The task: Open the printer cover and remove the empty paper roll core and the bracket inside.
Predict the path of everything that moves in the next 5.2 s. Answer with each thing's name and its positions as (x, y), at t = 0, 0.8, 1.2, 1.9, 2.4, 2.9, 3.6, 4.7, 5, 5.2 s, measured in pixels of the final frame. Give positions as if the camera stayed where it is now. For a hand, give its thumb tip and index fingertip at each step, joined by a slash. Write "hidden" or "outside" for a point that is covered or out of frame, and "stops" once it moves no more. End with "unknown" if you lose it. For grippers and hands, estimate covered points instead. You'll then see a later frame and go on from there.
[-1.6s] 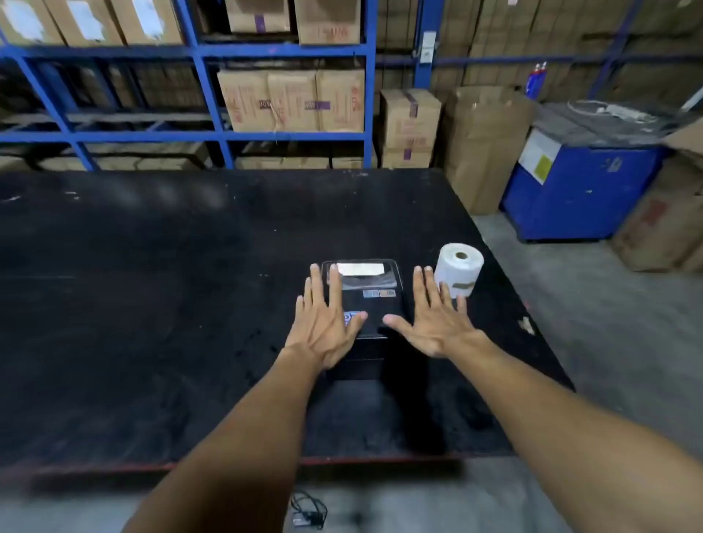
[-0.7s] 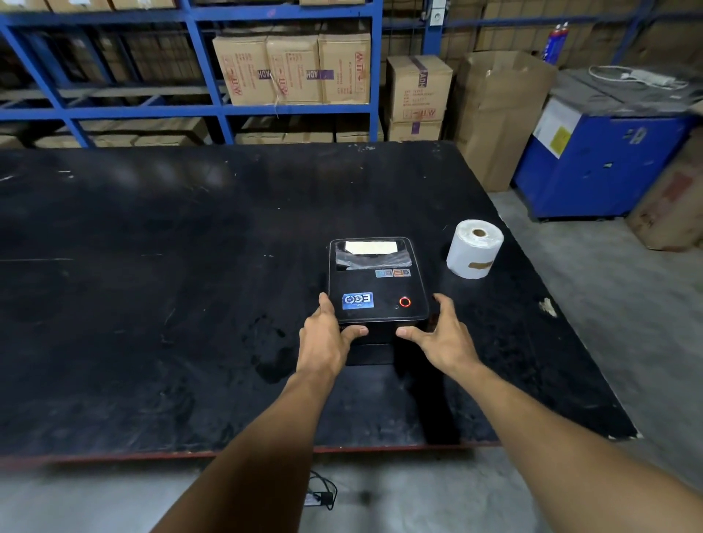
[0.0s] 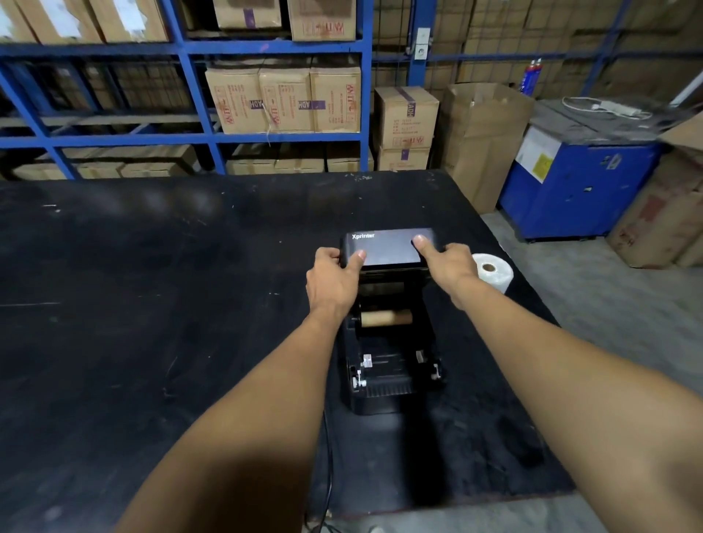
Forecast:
black printer cover: (389, 262) (382, 242) stops
empty brown cardboard core: (387, 319) (387, 319) (387, 319) (387, 312) (424, 302) (529, 374) (515, 352) (504, 346) (511, 338) (503, 340)
black plastic spindle rod: hidden hidden hidden hidden hidden hidden (569, 349) (606, 354) (552, 392) (543, 393)
black plastic roll guide plate: hidden hidden (415, 314) (414, 307) (459, 305) (558, 381) (540, 378) hidden hidden hidden
black plastic roll guide plate: hidden hidden (358, 317) (360, 307) (390, 284) (483, 360) hidden (459, 345) (463, 337) (455, 340)
left hand: (360, 250)/(337, 252) (345, 223)/(340, 234) (341, 295)/(338, 277) (362, 314)/(355, 301) (399, 285)/(404, 292) (511, 356)/(492, 358) (494, 340)/(478, 344) (483, 335)/(464, 340) (483, 326)/(466, 332) (477, 329)/(461, 335)
right hand: (416, 234)/(440, 248) (424, 207)/(429, 230) (433, 290)/(428, 286) (408, 313)/(407, 306) (451, 295)/(446, 304) (543, 363)/(537, 374) (535, 384)/(555, 390) (598, 332)/(593, 328) (522, 359)/(523, 365) (515, 360)/(520, 365)

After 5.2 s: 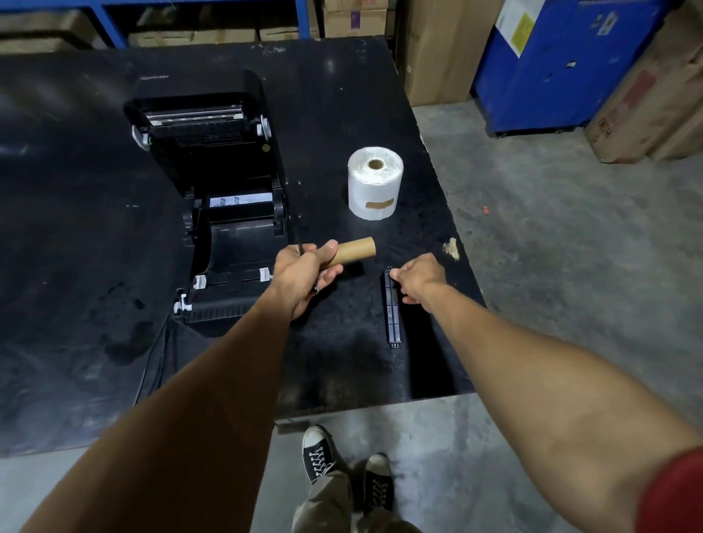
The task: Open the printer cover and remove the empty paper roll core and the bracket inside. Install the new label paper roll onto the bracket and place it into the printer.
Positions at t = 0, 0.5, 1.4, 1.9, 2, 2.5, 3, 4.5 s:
empty brown cardboard core: (347, 252) (358, 250) (370, 299) stops
black plastic roll guide plate: (301, 253) (313, 253) (340, 299) (345, 308) (345, 307) hidden hidden hidden
strip of brown tape: (379, 203) (379, 203) (379, 203) (379, 203) (379, 203) (379, 203) (379, 203) (395, 164)
left hand: (331, 240)/(315, 246) (343, 240)/(332, 248) (335, 291)/(321, 284) (335, 300)/(324, 288) (334, 301)/(326, 291) (332, 294)/(331, 284) (344, 224)/(346, 217) (380, 147)/(382, 171)
right hand: (391, 271)/(398, 275) (380, 244)/(377, 259) (353, 284)/(376, 278) (353, 285)/(375, 283) (355, 285)/(377, 284) (363, 277)/(384, 281) (416, 235)/(423, 228) (397, 184)/(406, 156)

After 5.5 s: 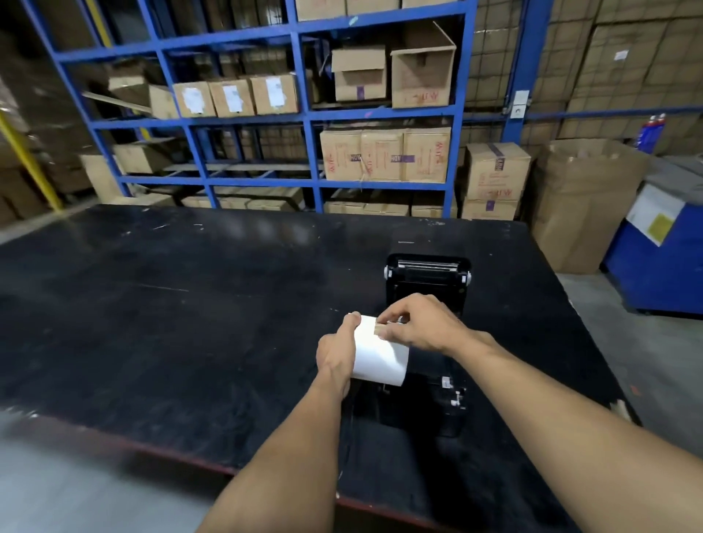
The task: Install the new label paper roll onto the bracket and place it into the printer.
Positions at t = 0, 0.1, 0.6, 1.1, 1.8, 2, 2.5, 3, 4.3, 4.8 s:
white label paper roll: (379, 353) (365, 354) (375, 351) (438, 341) (503, 327) (511, 327) (520, 333) (519, 341) (515, 322) (520, 300)
black plastic spindle rod: (560, 453) (560, 453) (560, 453) (560, 453) (560, 453) (560, 453) (560, 453) (560, 453) (596, 330) (591, 301)
strip of brown tape: (380, 329) (365, 330) (390, 315) (470, 317) (537, 347) (551, 335) (554, 361) (561, 370) stops
left hand: (358, 314)/(354, 335) (344, 316)/(343, 339) (359, 318)/(365, 335) (423, 310)/(427, 326) (485, 297)/(482, 314) (494, 298)/(492, 314) (506, 305)/(499, 323) (501, 311)/(497, 331) (496, 290)/(491, 312) (501, 267)/(495, 292)
right hand: (376, 333)/(375, 323) (363, 331)/(362, 318) (413, 307)/(405, 317) (489, 313)/(487, 315) (543, 346)/(539, 346) (562, 343)/(555, 344) (552, 385)/(559, 377) (578, 429)/(580, 422) (601, 325)/(635, 326) (590, 295)/(637, 293)

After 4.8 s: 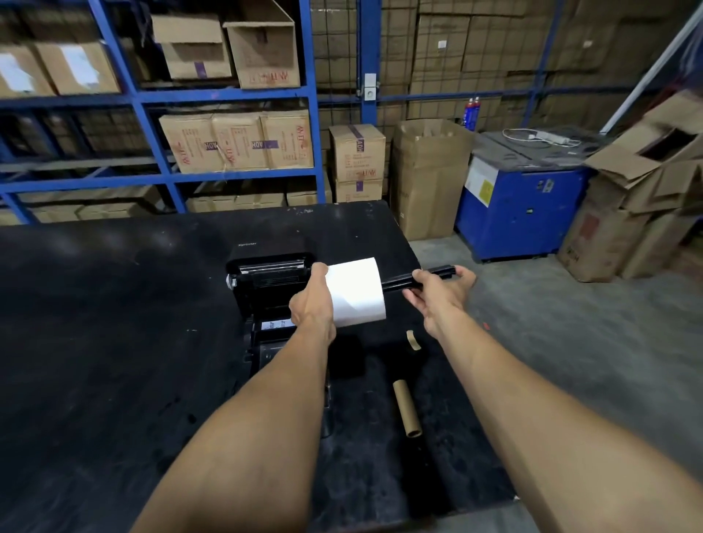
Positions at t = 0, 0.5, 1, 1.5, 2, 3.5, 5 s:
white label paper roll: (354, 292) (356, 297) (363, 307) (364, 310) (367, 317) (378, 318) (413, 331)
black plastic spindle rod: (417, 278) (406, 285) (394, 306) (394, 311) (396, 313) (408, 316) (379, 335)
left hand: (330, 263)/(334, 287) (333, 268)/(337, 292) (343, 279)/(345, 302) (342, 283)/(347, 305) (344, 292)/(346, 309) (361, 291)/(360, 307) (372, 384)/(354, 383)
right hand: (414, 274)/(448, 265) (416, 276)/(440, 271) (396, 305)/(386, 304) (403, 305)/(395, 307) (435, 346)/(431, 347) (409, 324)/(412, 310) (423, 306)/(427, 325)

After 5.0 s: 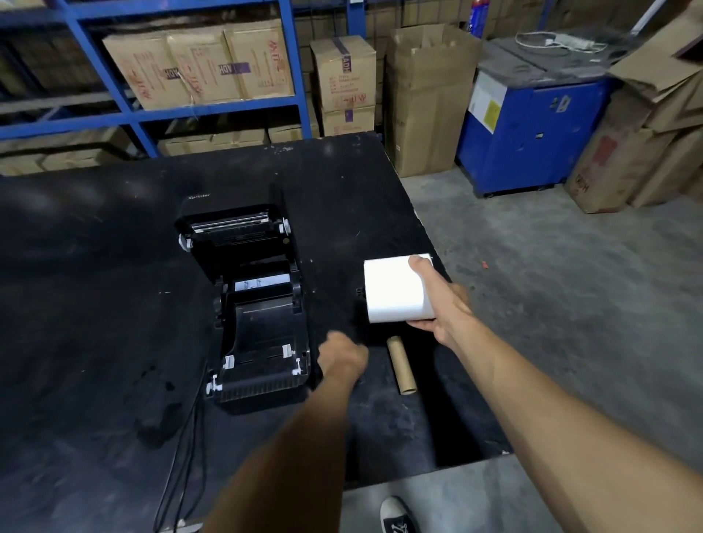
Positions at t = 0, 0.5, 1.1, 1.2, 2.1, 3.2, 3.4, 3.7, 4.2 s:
white label paper roll: (399, 289) (404, 291) (385, 270) (383, 267) (340, 275) (246, 289) (251, 293) (248, 300) (254, 304)
black plastic spindle rod: (361, 293) (368, 297) (347, 277) hidden hidden hidden hidden hidden hidden
black plastic roll guide plate: hidden (342, 338) (342, 269) (343, 269) hidden hidden hidden hidden hidden
left hand: (355, 345)/(337, 344) (356, 351)/(341, 349) (340, 280)/(350, 282) (342, 276)/(349, 276) (321, 268)/(311, 270) (227, 280)/(222, 293) (231, 287)/(222, 297) (231, 295)/(218, 300) (238, 299)/(225, 303)
right hand: (409, 262)/(415, 281) (411, 263)/(418, 281) (393, 242)/(403, 261) (391, 237)/(400, 258) (357, 249)/(370, 271) (253, 269)/(268, 285) (257, 275)/(271, 288) (255, 282)/(270, 293) (261, 287)/(283, 299)

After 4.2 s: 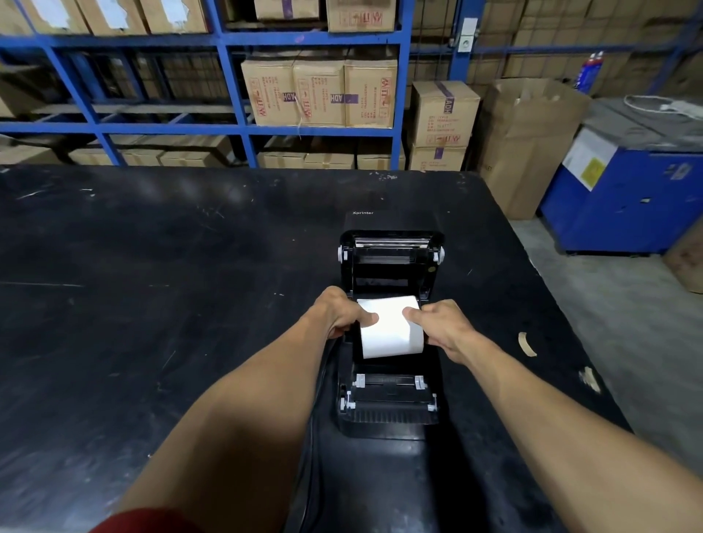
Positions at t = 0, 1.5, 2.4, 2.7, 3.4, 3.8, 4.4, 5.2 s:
left hand: (380, 319)/(359, 319) (373, 331)/(352, 331) (372, 341)/(378, 312) (373, 342)/(377, 317) (371, 353)/(369, 330) (364, 365)/(364, 356) (376, 379)/(357, 385) (375, 399)/(362, 399)
right hand: (403, 311)/(415, 327) (402, 321)/(416, 327) (399, 342)/(404, 323) (400, 343)/(406, 329) (403, 349)/(398, 342) (410, 363)/(400, 358) (406, 383)/(405, 383) (419, 400)/(403, 385)

